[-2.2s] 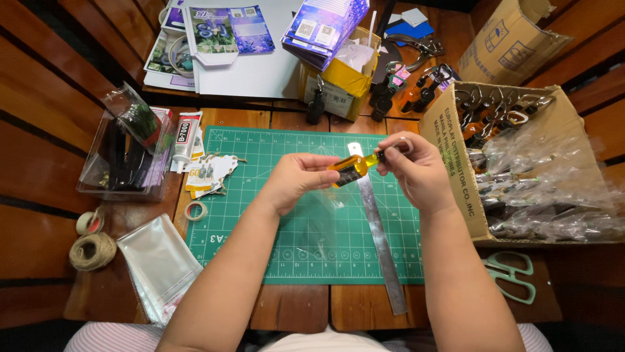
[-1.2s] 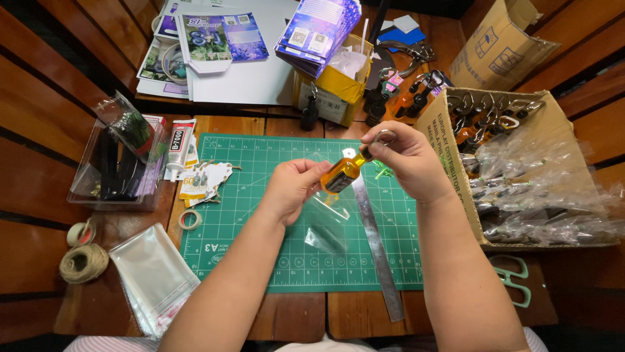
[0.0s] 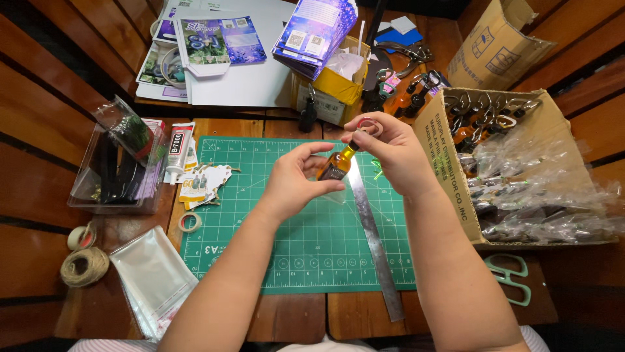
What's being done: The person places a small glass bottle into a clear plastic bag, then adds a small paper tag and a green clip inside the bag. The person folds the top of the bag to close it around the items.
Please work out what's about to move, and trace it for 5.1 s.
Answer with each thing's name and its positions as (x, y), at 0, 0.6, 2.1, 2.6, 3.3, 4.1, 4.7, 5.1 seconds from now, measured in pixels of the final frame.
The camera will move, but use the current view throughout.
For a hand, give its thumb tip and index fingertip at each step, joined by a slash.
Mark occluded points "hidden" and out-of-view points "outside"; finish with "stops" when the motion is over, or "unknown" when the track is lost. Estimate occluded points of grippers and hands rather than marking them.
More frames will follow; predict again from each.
small amber bottle with metal opener top: (341, 161) (346, 164) (342, 158) (334, 158) (329, 156) (334, 175) (350, 171) (351, 165)
clear plastic bag: (334, 182) (341, 169) (339, 162) (335, 160) (330, 153) (336, 141) (359, 135) (368, 125)
left hand: (342, 189)/(330, 144) (334, 156)/(333, 158) (355, 188)/(347, 159) (350, 184)/(342, 162) (341, 181)/(336, 156) (349, 198)/(349, 168) (351, 210)/(350, 179) (334, 199)/(331, 197)
right hand: (351, 133)/(348, 123) (354, 132)/(352, 119) (342, 136)/(347, 132) (347, 139)/(348, 102) (347, 141)/(342, 103) (368, 117)/(358, 113) (346, 135)/(347, 137) (354, 125)/(355, 131)

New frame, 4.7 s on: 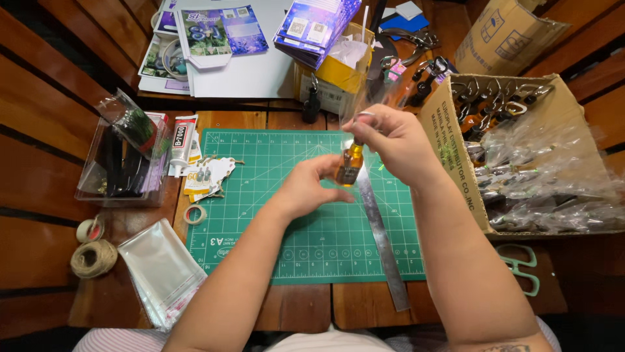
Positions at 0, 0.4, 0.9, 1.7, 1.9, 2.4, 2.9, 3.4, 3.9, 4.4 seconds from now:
small amber bottle with metal opener top: (353, 159) (353, 154) (343, 162) (330, 165) (335, 172) (341, 151) (349, 145) (355, 148) (348, 148) (346, 154)
clear plastic bag: (361, 122) (372, 112) (345, 128) (340, 144) (341, 142) (360, 104) (372, 97) (380, 94) (371, 91) (350, 106)
left hand: (354, 199)/(353, 168) (337, 188)/(334, 187) (354, 191)/(348, 161) (340, 191)/(336, 154) (341, 195)/(340, 158) (327, 171)/(330, 154) (327, 166)/(325, 159) (328, 167)/(326, 151) (330, 155)/(330, 151) (354, 178)/(337, 143)
right hand: (348, 123)/(349, 124) (357, 112)/(357, 118) (346, 110)/(345, 106) (338, 122)/(342, 120) (339, 119)/(340, 112) (347, 115)/(351, 123) (367, 99)/(368, 114) (378, 97)/(372, 110) (363, 102)/(366, 114) (345, 119)/(351, 125)

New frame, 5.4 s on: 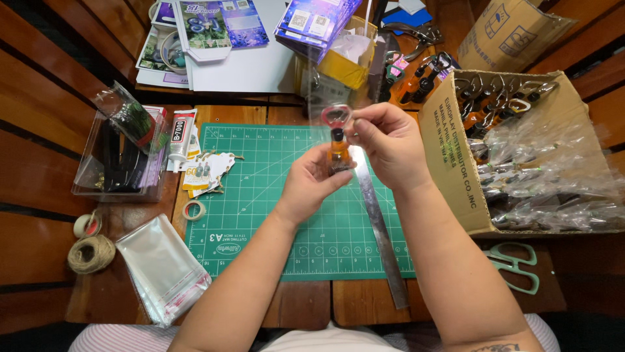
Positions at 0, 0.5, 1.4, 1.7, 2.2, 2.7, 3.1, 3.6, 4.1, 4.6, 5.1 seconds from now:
small amber bottle with metal opener top: (339, 152) (316, 139) (324, 149) (330, 159) (330, 173) stops
clear plastic bag: (341, 110) (317, 119) (328, 117) (342, 129) (335, 156) stops
left hand: (353, 176)/(346, 146) (336, 159)/(327, 131) (341, 169)/(327, 144) (342, 181)/(330, 149) (339, 190)/(329, 165) (328, 174)/(327, 171) (333, 162)/(327, 152) (338, 154)/(339, 147) (340, 160)/(338, 135) (332, 157)/(332, 147) (336, 160)/(331, 152)
right hand: (356, 120)/(356, 113) (348, 160)/(337, 146) (338, 167)/(339, 165) (342, 172)/(344, 147) (334, 158)/(334, 149) (332, 162)/(328, 154) (339, 156)/(338, 144) (349, 160)/(348, 151) (348, 157)/(347, 150) (348, 161)/(348, 151) (341, 159)/(341, 147)

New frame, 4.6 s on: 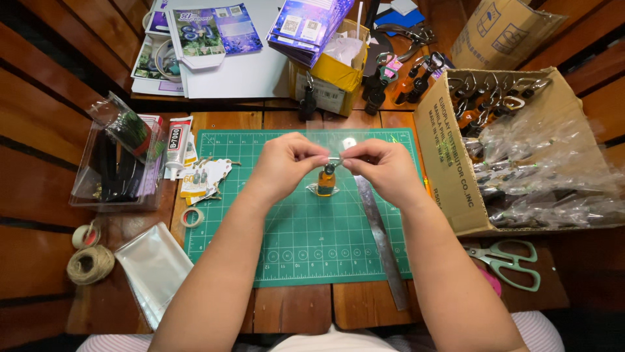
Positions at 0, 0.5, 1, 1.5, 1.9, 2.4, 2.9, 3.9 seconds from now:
left hand: (328, 161)/(328, 151) (332, 164)/(327, 156) (330, 159)/(331, 149) (332, 155)/(331, 134) (334, 148)/(334, 142) (333, 167)/(328, 148) (331, 162)/(328, 136) (334, 161)/(333, 148)
right hand: (344, 164)/(344, 155) (337, 163)/(336, 151) (337, 160)/(336, 149) (340, 158)/(344, 152) (334, 160)/(337, 151) (334, 160)/(336, 151) (337, 157)/(333, 148) (332, 154)/(332, 145)

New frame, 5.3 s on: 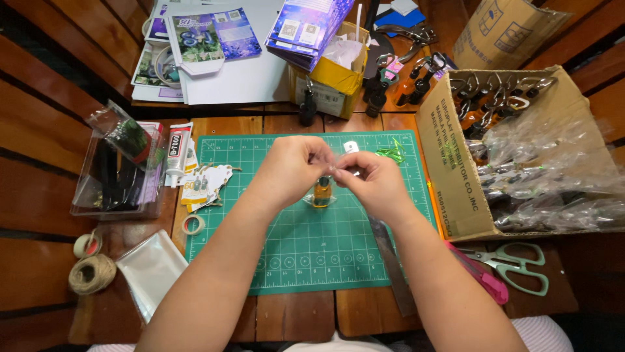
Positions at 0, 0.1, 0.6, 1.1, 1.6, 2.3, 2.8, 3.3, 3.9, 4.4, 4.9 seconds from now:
green twist tie: hidden hidden hidden hidden hidden hidden hidden (393, 156) (398, 147) (331, 173) (328, 170)
right hand: (335, 173)/(336, 166) (335, 175)/(335, 168) (371, 146)/(372, 141) (392, 169)/(384, 163) (387, 167)/(392, 167) (389, 168)/(395, 170) (394, 159)/(393, 155) (390, 163)/(388, 145) (397, 150)/(397, 133) (338, 178)/(334, 174) (332, 171)/(339, 168)

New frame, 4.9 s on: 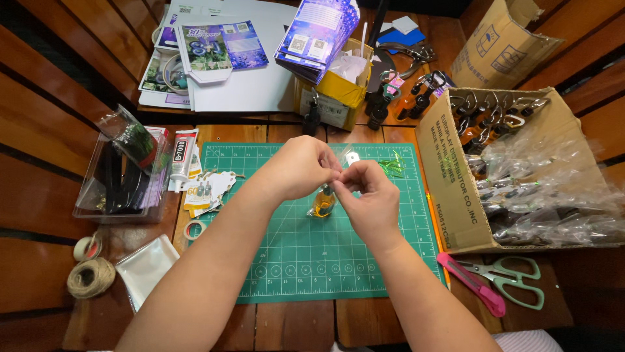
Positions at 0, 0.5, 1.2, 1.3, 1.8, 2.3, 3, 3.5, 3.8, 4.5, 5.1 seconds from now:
left hand: (334, 176)/(336, 179) (322, 174)/(335, 172) (322, 179)/(334, 179) (326, 174)/(338, 169) (327, 181)/(333, 178) (330, 179)/(329, 175) (340, 183)/(339, 180) stops
right hand: (336, 181)/(343, 178) (338, 179)/(343, 167) (346, 179)/(349, 147) (346, 181)/(347, 145) (344, 183)/(350, 146) (350, 181)/(347, 146) (348, 179)/(342, 155) (352, 175)/(358, 134) (346, 172)/(359, 130) (339, 184)/(344, 178) (339, 184)/(341, 179)

